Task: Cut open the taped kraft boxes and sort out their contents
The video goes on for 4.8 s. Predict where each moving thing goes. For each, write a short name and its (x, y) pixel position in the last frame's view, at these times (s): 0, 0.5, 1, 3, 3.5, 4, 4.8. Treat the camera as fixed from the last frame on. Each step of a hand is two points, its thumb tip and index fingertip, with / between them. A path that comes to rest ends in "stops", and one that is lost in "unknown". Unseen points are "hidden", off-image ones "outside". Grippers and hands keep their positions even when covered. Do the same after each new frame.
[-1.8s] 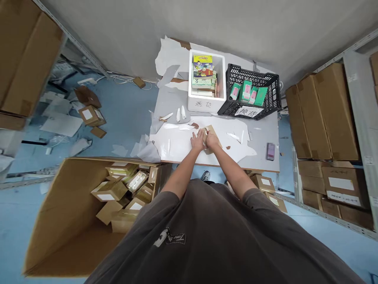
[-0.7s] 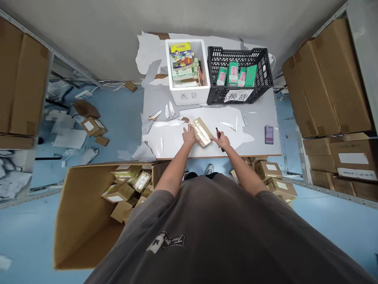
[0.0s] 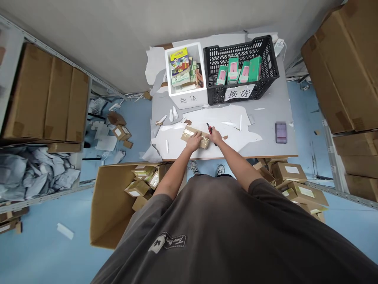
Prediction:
small taped kraft box: (196, 137) (195, 142) (195, 141) (196, 143) (191, 143) (190, 142) (187, 144)
red and black utility knife: (211, 133) (212, 143) (215, 144) hidden (201, 127) (210, 145) (206, 144)
left hand: (199, 147)/(203, 140) (201, 151)/(201, 137) (201, 151)/(199, 135) (201, 141)/(199, 136) (191, 144)/(184, 140) (190, 151)/(195, 147) (195, 152)/(193, 141)
right hand: (206, 136)/(210, 131) (210, 143)/(211, 146) (210, 145)/(212, 148) unknown

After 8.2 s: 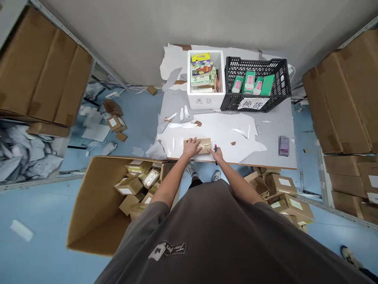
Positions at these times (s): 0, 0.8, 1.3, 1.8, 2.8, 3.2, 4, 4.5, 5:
small taped kraft box: (198, 146) (203, 144) (205, 143) (203, 144) (198, 141) (198, 141) (204, 140) (205, 140) (207, 141)
red and black utility knife: (216, 151) (218, 149) (220, 148) (213, 149) (214, 151) (214, 152) (215, 150) (215, 149) (228, 148)
left hand: (201, 147)/(200, 140) (201, 149)/(192, 140) (203, 149)/(199, 141) (195, 146)/(195, 145) (191, 146)/(190, 144) (194, 154)/(193, 133) (210, 152)/(199, 135) stops
right hand: (208, 148)/(213, 149) (211, 144)/(213, 143) (214, 146)/(212, 141) (208, 147)/(207, 142) unknown

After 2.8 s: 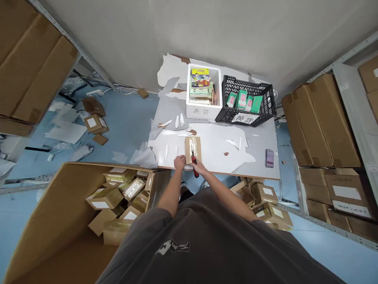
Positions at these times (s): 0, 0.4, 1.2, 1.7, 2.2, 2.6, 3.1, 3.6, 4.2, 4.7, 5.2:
small taped kraft box: (193, 150) (193, 150) (200, 150) (201, 149) (203, 151) (199, 147) (198, 150) stops
red and black utility knife: (210, 161) (210, 161) (211, 160) (211, 159) (223, 158) (214, 146) (218, 155) (216, 155) (219, 164) (219, 160) (219, 157)
left hand: (186, 155)/(184, 152) (189, 163)/(188, 141) (205, 161)/(195, 144) (205, 162)/(195, 144) (207, 162)/(197, 145) (207, 161)/(206, 150) (202, 161)/(204, 153) unknown

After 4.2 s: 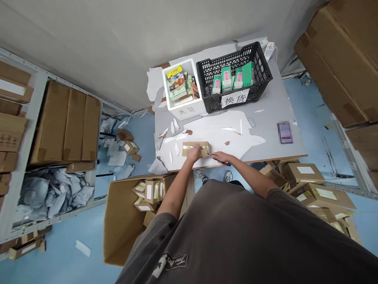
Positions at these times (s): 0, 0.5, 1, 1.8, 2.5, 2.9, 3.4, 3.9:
red and black utility knife: (217, 158) (216, 153) (216, 151) (215, 153) (216, 154) (209, 142) (210, 150) (212, 152)
left hand: (203, 157)/(200, 146) (203, 149)/(200, 140) (203, 149)/(201, 142) (201, 151)/(197, 144) (199, 162)/(205, 156) (204, 158)/(200, 152) (203, 159)/(199, 151) (203, 161)/(200, 152)
right hand: (209, 157)/(215, 160) (213, 151)/(216, 155) (213, 152)/(215, 149) (207, 153)/(213, 151) (209, 153)/(216, 152) (204, 145)/(208, 142) (209, 152)/(212, 154) (208, 153)/(214, 156)

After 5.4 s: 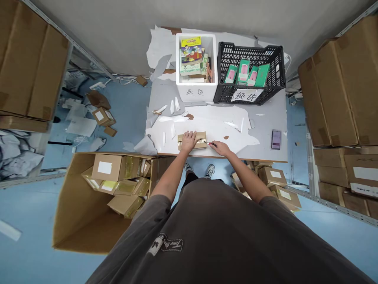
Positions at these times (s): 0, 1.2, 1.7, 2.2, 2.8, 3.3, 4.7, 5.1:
small taped kraft box: (193, 140) (193, 142) (194, 142) (180, 141) (184, 141) (184, 142) (182, 137) (187, 136)
red and black utility knife: (214, 145) (231, 144) stops
left hand: (199, 139)/(196, 131) (199, 140)/(196, 133) (199, 139)/(196, 134) (169, 141)/(165, 135) (180, 145)/(180, 150) (184, 157)/(182, 156) (186, 153)/(185, 152) (183, 153)/(184, 150)
right hand: (210, 145)/(211, 146) (234, 138)/(230, 141) (211, 141)/(216, 137) (187, 129)/(194, 127) (194, 140)/(199, 131) (189, 141)/(188, 138) unknown

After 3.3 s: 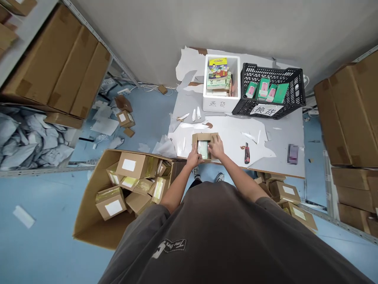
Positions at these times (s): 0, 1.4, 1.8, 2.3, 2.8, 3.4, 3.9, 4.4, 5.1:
small taped kraft box: (205, 148) (204, 143) (209, 142) (198, 144) (190, 142) stops
green and white product box: (203, 149) hidden (206, 143) (204, 142) (223, 137) (228, 144) stops
left hand: (203, 162)/(201, 161) (205, 158)/(204, 157) (203, 158)/(204, 155) (205, 159)/(201, 149) (191, 155)/(189, 155) (222, 151)/(228, 144) (225, 134)/(227, 129) (223, 143)/(225, 138) (225, 150)/(224, 138)

